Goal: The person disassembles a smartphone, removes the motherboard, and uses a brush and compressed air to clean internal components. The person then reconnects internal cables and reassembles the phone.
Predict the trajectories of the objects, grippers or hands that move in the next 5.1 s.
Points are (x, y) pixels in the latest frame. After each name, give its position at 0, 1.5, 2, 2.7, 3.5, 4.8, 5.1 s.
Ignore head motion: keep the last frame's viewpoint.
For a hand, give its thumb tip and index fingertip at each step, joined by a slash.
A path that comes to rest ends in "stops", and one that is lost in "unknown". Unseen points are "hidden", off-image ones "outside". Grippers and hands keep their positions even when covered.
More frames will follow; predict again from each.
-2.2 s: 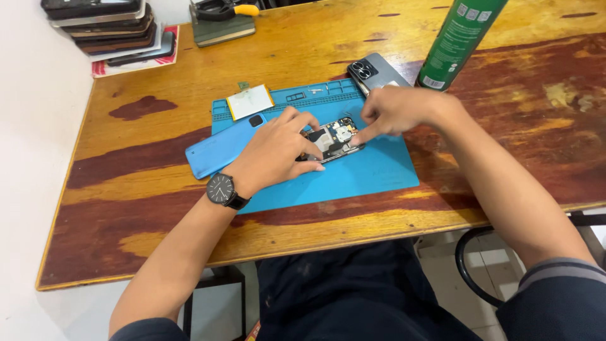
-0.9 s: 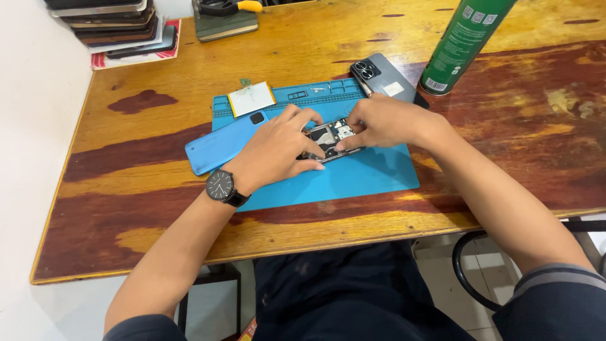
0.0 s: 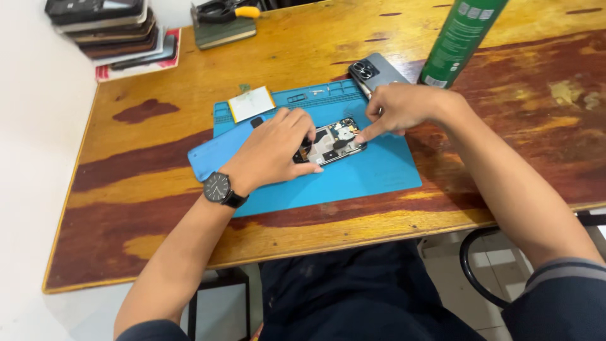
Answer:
opened smartphone with exposed internals: (325, 145) (320, 145) (321, 152) stops
black-handled cleaning brush: hidden (343, 94) (329, 99) stops
left hand: (318, 173)/(308, 142) (315, 172)/(320, 122) (316, 172)/(319, 121) (318, 180)/(318, 141) (319, 182)/(306, 140) stops
right hand: (356, 145)/(393, 132) (353, 100)/(349, 85) (347, 111)/(344, 109) (336, 132)/(334, 124) (336, 138)/(325, 131) (327, 166)/(325, 163) (329, 170)/(326, 167)

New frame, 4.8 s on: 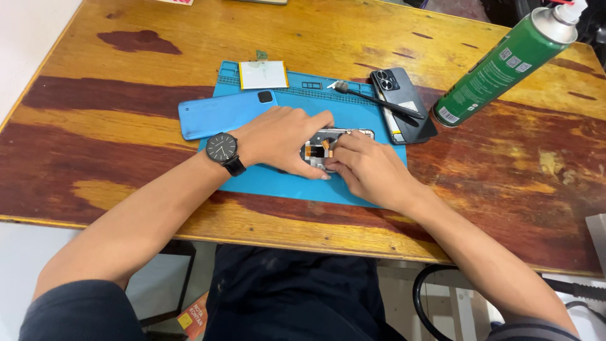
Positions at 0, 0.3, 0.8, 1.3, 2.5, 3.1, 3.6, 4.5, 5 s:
opened smartphone with exposed internals: (333, 151) (333, 153) (327, 117) (334, 107) (332, 137) stops
left hand: (324, 182)/(320, 132) (324, 182)/(323, 131) (334, 139)/(316, 108) (337, 112)/(338, 101) (343, 125)/(347, 123) (340, 129)/(326, 88) (338, 128)/(331, 88) stops
right hand: (335, 165)/(335, 162) (336, 169)/(334, 165) (373, 113)/(372, 106) (382, 107)/(383, 93) (357, 131)/(357, 120) (360, 134)/(356, 127) (358, 141)/(352, 133) (357, 149)/(342, 134) (359, 150)/(346, 134)

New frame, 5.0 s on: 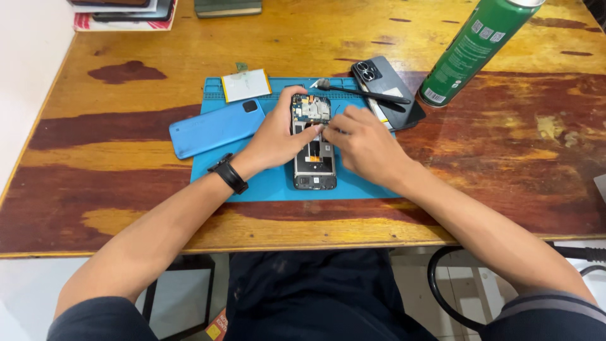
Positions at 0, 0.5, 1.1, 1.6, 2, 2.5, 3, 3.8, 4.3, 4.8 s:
left hand: (319, 128)/(308, 91) (317, 132)/(302, 100) (314, 132)/(299, 109) stops
right hand: (344, 145)/(327, 132) (341, 145)/(325, 134) (334, 145)/(319, 138) stops

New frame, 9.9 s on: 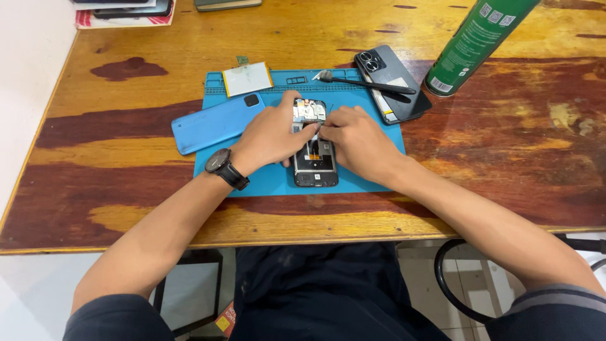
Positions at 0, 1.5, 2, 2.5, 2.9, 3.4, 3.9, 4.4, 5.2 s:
right hand: (333, 142)/(321, 135) (339, 131)/(323, 122) (329, 126)/(327, 122) (331, 131)/(325, 127) (331, 132)/(324, 128) (335, 135)/(323, 128) (335, 138)/(323, 131) (335, 140)/(324, 136) (335, 142)/(324, 137)

